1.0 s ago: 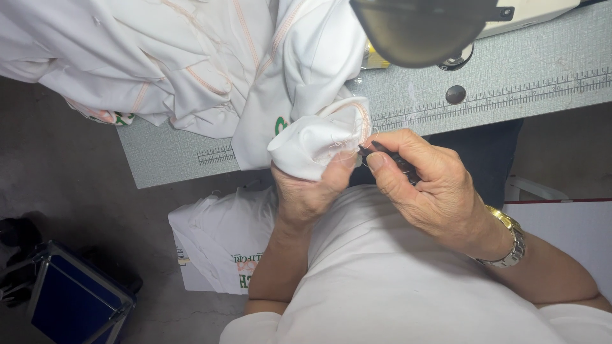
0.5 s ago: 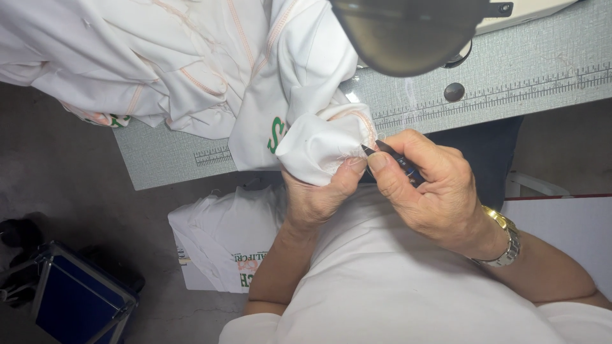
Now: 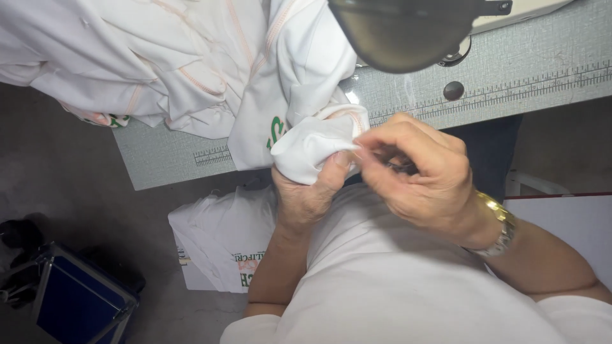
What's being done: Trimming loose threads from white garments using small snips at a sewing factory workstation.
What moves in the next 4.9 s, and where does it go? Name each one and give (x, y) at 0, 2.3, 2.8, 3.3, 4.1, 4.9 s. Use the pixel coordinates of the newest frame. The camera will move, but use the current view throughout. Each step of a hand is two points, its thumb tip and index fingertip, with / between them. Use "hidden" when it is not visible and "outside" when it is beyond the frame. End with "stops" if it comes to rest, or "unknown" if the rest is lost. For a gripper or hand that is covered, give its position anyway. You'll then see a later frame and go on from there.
white garment with green lettering and peach seams: (304, 103) (296, 77) (293, 77) (306, 92) (310, 96) (312, 99)
blue and black thread snips: (397, 162) hidden hidden (473, 142) (435, 148) (418, 141)
left hand: (344, 149)/(333, 124) (243, 73)/(231, 50) (276, 104)/(242, 61) (325, 105)/(329, 83) (344, 107)/(339, 101) (358, 117)/(350, 99)
right hand: (358, 155)/(368, 138) (544, 33)/(518, 41) unknown

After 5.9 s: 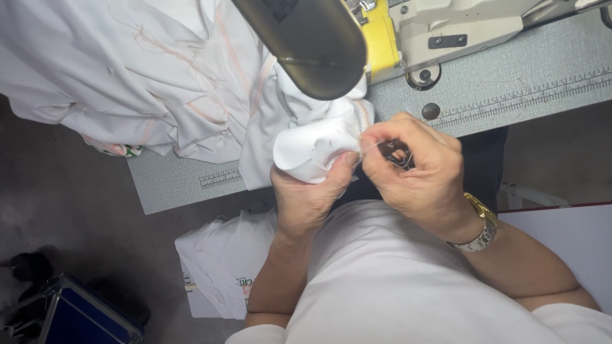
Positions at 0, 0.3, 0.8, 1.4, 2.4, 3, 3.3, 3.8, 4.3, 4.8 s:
white garment with green lettering and peach seams: (304, 122) (299, 122) (299, 121) (309, 121) (297, 119) (298, 113) (285, 114) (301, 113) (297, 113) (295, 113)
blue and black thread snips: (398, 155) (413, 134) (378, 163) (386, 166) (370, 168) (452, 102) (437, 91) (387, 165) (375, 172) (368, 163)
left hand: (352, 153)/(339, 136) (335, 147)/(315, 121) (333, 149)/(313, 122) (352, 158)/(329, 123) (328, 161)/(305, 132) (309, 156)/(291, 122) (278, 153)/(261, 127) (316, 148)/(305, 126) (314, 147)/(297, 120) (317, 150)/(300, 117)
right hand: (367, 137)/(370, 140) (387, 125)/(393, 119) (356, 162)/(351, 146) (362, 162)/(359, 160) (337, 166)/(346, 145) (428, 92)/(436, 94) (450, 85)/(450, 70) (374, 176)/(365, 153) (350, 176)/(339, 144) (346, 161)/(341, 146)

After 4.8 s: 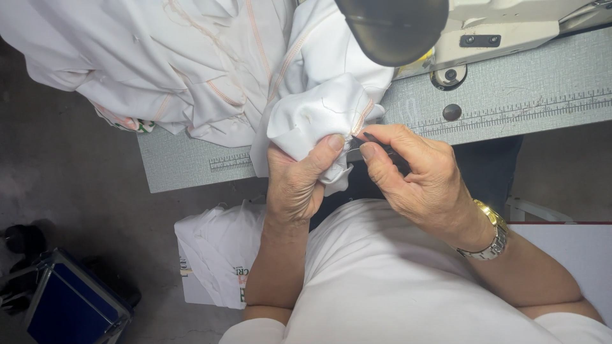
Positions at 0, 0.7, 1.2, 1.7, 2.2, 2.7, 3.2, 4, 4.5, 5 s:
blue and black thread snips: (390, 155) (398, 159) (395, 158) (418, 145) (420, 120) (390, 165) (391, 164) (406, 155) (436, 124) (393, 165)
left hand: (340, 137)/(325, 102) (355, 142)/(331, 110) (359, 148)/(336, 111) (344, 150)/(315, 115) (353, 151)/(333, 119) (348, 148)/(328, 115) (352, 151)/(332, 120) (360, 157)/(346, 138) (351, 152)/(332, 116) (347, 151)/(335, 117)
right hand: (367, 151)/(363, 135) (376, 148)/(368, 140) (369, 148)/(373, 153) (382, 133)/(384, 143) (388, 121)/(385, 132) (370, 164)/(365, 148) (372, 160)/(367, 149) (376, 143)/(382, 149) (402, 122)/(397, 122) (369, 164)/(365, 148)

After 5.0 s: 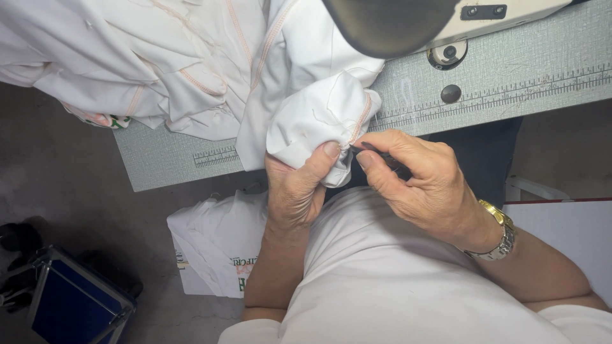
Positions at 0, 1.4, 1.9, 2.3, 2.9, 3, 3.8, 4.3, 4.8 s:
blue and black thread snips: (387, 160) (413, 148) (411, 110) (381, 162) (383, 158) (387, 151) (385, 151) (390, 142) (412, 113)
left hand: (336, 146)/(323, 107) (348, 150)/(327, 120) (342, 151)/(320, 110) (334, 147)/(317, 106) (345, 152)/(326, 113) (350, 151)/(333, 113) (352, 151)/(330, 124) (340, 152)/(323, 124) (339, 147)/(310, 115)
right hand: (362, 159)/(356, 141) (371, 143)/(380, 142) (377, 116)/(378, 126) (357, 164)/(352, 148) (361, 157)/(361, 153) (363, 153)/(367, 156) (366, 153)/(373, 160) (358, 134)/(365, 141) (383, 110)/(384, 112)

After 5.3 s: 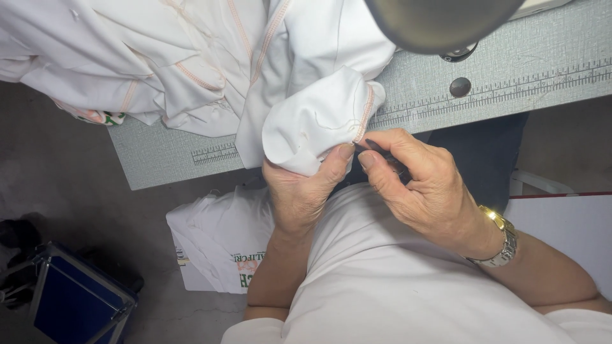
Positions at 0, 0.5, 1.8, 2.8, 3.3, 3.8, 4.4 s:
white garment with green lettering and peach seams: (312, 88) (313, 85) (305, 94) (309, 108) (339, 121) (354, 80) (352, 91)
blue and black thread snips: (390, 161) (394, 161) (476, 51) (517, 66) stops
left hand: (347, 146)/(315, 113) (355, 144)/(329, 116) (282, 157)/(255, 118) (273, 165)/(228, 102) (247, 47)/outside (383, 128)/(392, 117) (320, 104)/(326, 94)
right hand: (367, 161)/(361, 142) (374, 159)/(366, 143) (482, 55)/(486, 41) (306, 250)/(329, 164) (377, 125)/(355, 113) (391, 117)/(395, 108) (407, 114)/(403, 111)

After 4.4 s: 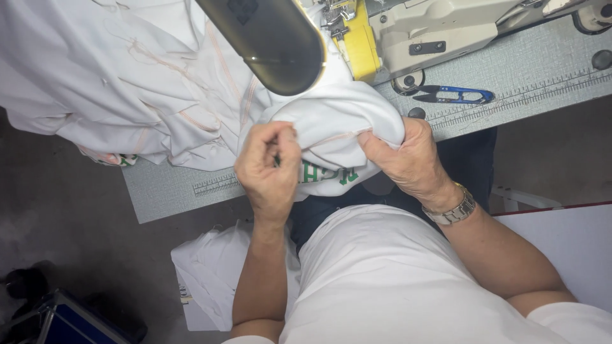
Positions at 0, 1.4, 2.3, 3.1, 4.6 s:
left hand: (292, 134)/(294, 126) (265, 122)/(269, 129) (325, 150)/(321, 139) (340, 145)/(341, 137) (318, 166)/(297, 142)
right hand: (373, 139)/(370, 137) (364, 126)/(355, 119) (364, 105)/(353, 109) (352, 135)/(352, 122) (357, 125)/(354, 125)

